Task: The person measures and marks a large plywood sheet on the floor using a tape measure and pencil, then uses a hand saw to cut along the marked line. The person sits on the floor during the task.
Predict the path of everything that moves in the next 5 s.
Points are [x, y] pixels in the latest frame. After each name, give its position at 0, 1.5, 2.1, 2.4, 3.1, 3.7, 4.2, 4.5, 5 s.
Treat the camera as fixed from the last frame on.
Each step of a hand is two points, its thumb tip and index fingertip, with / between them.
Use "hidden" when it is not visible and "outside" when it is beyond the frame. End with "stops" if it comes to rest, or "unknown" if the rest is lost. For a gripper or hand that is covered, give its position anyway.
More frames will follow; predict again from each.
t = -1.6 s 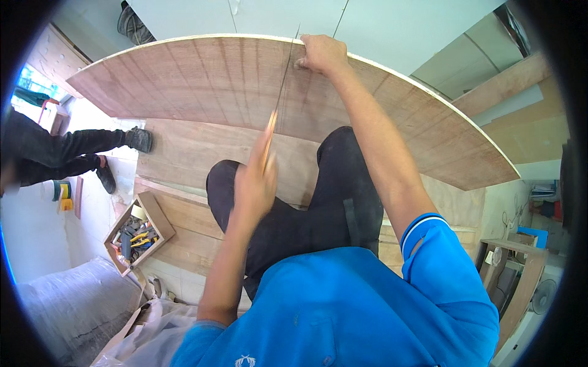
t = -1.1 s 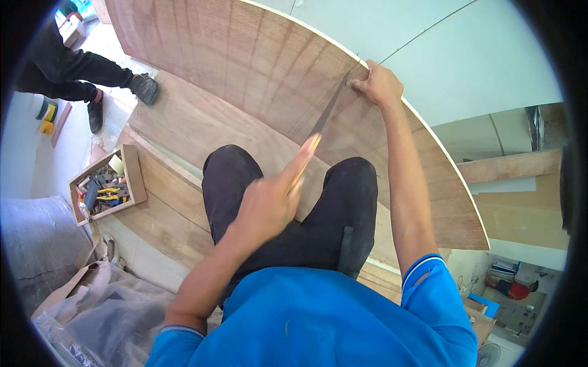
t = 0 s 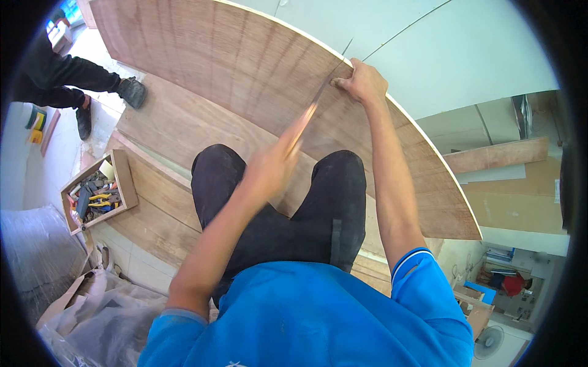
hand saw with wooden handle: [314, 106] [313, 106] [319, 94] [284, 151] [306, 120] [323, 80] [319, 91] [294, 146] [298, 134]
large plywood sheet: [303, 87] [320, 99] [320, 98] [320, 99] [320, 102] [310, 98] [295, 88] [302, 95] [305, 93]
left hand: [296, 146]/[300, 117] [295, 142]/[301, 114] [295, 139]/[303, 109] [270, 190]/[275, 157] [286, 159]/[292, 128] [310, 115]/[314, 91] [303, 133]/[304, 110] [283, 185]/[286, 156] [285, 168]/[290, 138]

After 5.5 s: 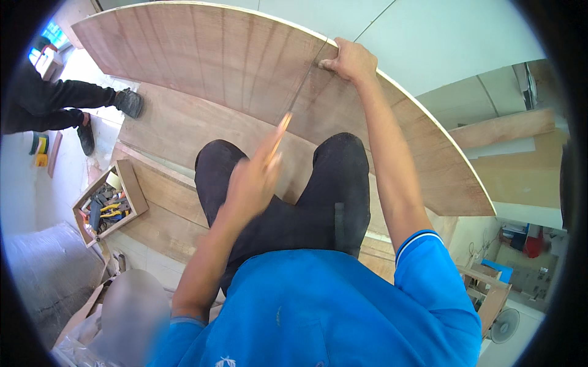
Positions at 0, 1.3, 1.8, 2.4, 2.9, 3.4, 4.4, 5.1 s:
hand saw with wooden handle: [289, 114] [300, 70] [298, 89] [304, 56] [305, 62] [303, 72] [287, 114] [305, 64]
large plywood sheet: [294, 77] [302, 82] [306, 84] [300, 84] [281, 75] [302, 84] [288, 79] [283, 74]
left hand: [278, 152]/[279, 124] [285, 114]/[289, 88] [279, 130]/[281, 102] [294, 95]/[295, 69] [291, 109]/[292, 83] [288, 114]/[290, 88] [273, 156]/[276, 126] [297, 99]/[298, 71]
right hand: [322, 64]/[336, 50] [317, 60]/[330, 47] [318, 60]/[332, 48] [312, 58]/[325, 45] [318, 60]/[332, 47] [316, 61]/[331, 47] [319, 64]/[336, 52] [317, 58]/[332, 44]

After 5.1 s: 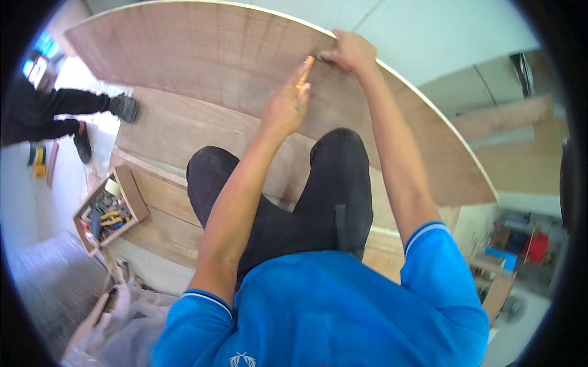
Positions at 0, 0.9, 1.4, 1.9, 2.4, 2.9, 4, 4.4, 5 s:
hand saw with wooden handle: [311, 61] [303, 88] [295, 107] [299, 111] [293, 125] [286, 138] [298, 102] [283, 143] [284, 132]
large plywood sheet: [287, 72] [312, 81] [310, 79] [308, 81] [301, 79] [301, 75] [292, 75] [295, 77] [304, 77]
left hand: [303, 95]/[304, 67] [284, 126]/[288, 97] [282, 149]/[281, 121] [287, 152]/[289, 119] [284, 167]/[283, 132] [279, 173]/[280, 137] [287, 146]/[288, 114] [277, 183]/[278, 147] [276, 162]/[279, 131]

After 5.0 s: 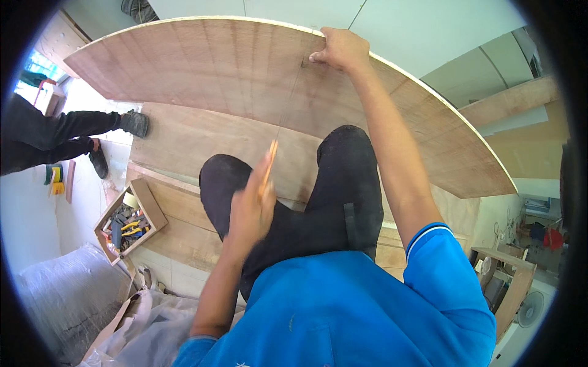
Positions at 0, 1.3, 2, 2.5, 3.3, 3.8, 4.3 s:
hand saw with wooden handle: [276, 141] [288, 68] [274, 160] [270, 159] [290, 65] [288, 73] [285, 75]
large plywood sheet: [294, 78] [295, 84] [287, 82] [285, 82] [268, 81] [274, 76] [272, 81]
left hand: [272, 173]/[270, 141] [285, 108]/[282, 81] [273, 201]/[269, 169] [271, 194]/[268, 162] [292, 98]/[288, 72] [289, 113]/[283, 87] [284, 122]/[281, 98]

